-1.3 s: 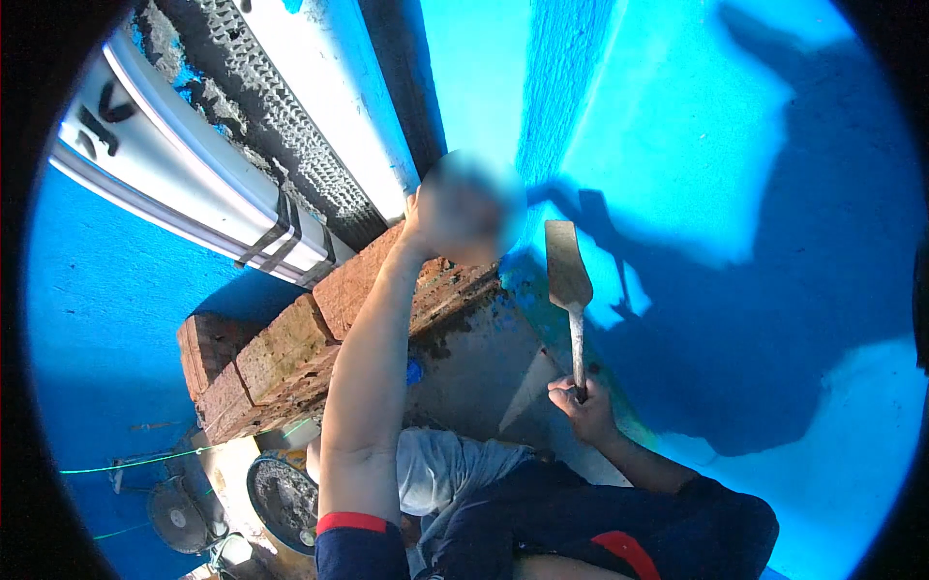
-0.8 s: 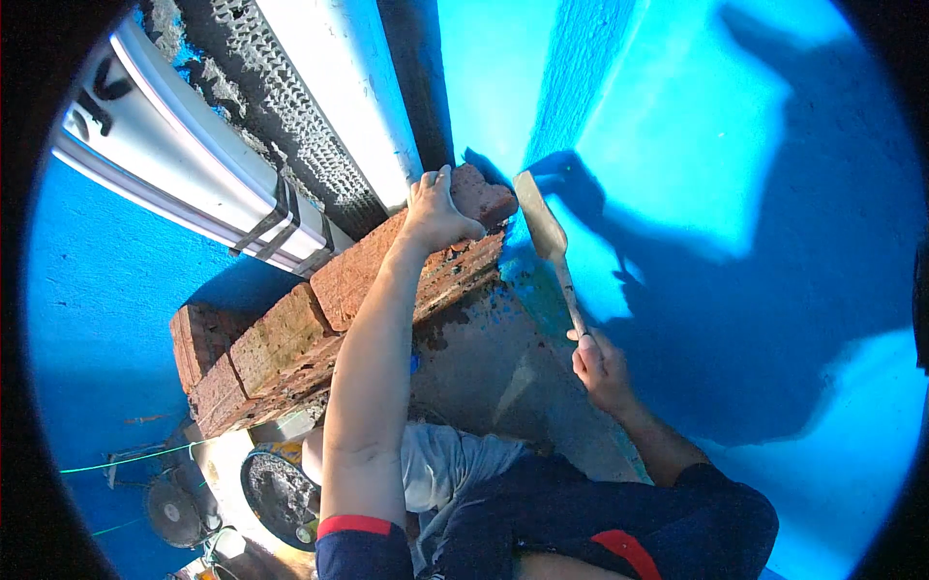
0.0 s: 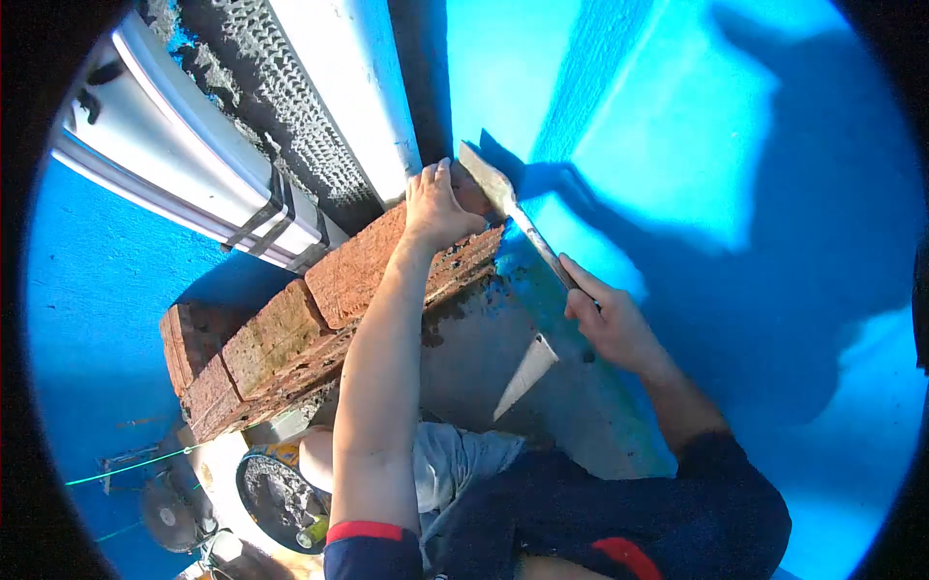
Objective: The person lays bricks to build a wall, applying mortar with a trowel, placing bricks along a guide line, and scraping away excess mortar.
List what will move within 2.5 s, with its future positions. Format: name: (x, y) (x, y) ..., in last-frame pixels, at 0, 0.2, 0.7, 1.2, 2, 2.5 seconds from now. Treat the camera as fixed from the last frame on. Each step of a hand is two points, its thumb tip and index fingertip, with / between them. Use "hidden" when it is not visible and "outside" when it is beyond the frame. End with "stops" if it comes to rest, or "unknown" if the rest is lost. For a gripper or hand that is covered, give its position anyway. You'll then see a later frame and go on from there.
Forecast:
metal brick trowel: (515, 213) (507, 213) (508, 212) (506, 213) (472, 201) (482, 190)
left hand: (480, 221)/(443, 156) (478, 223)/(441, 158) (479, 226)/(443, 158) (454, 200)/(422, 159) (454, 220)/(424, 187) (444, 225)/(432, 200)
right hand: (574, 297)/(567, 256) (570, 296)/(564, 258) (560, 285)/(555, 252) (556, 281)/(548, 249) (532, 266)/(522, 239) (532, 263)/(524, 237)

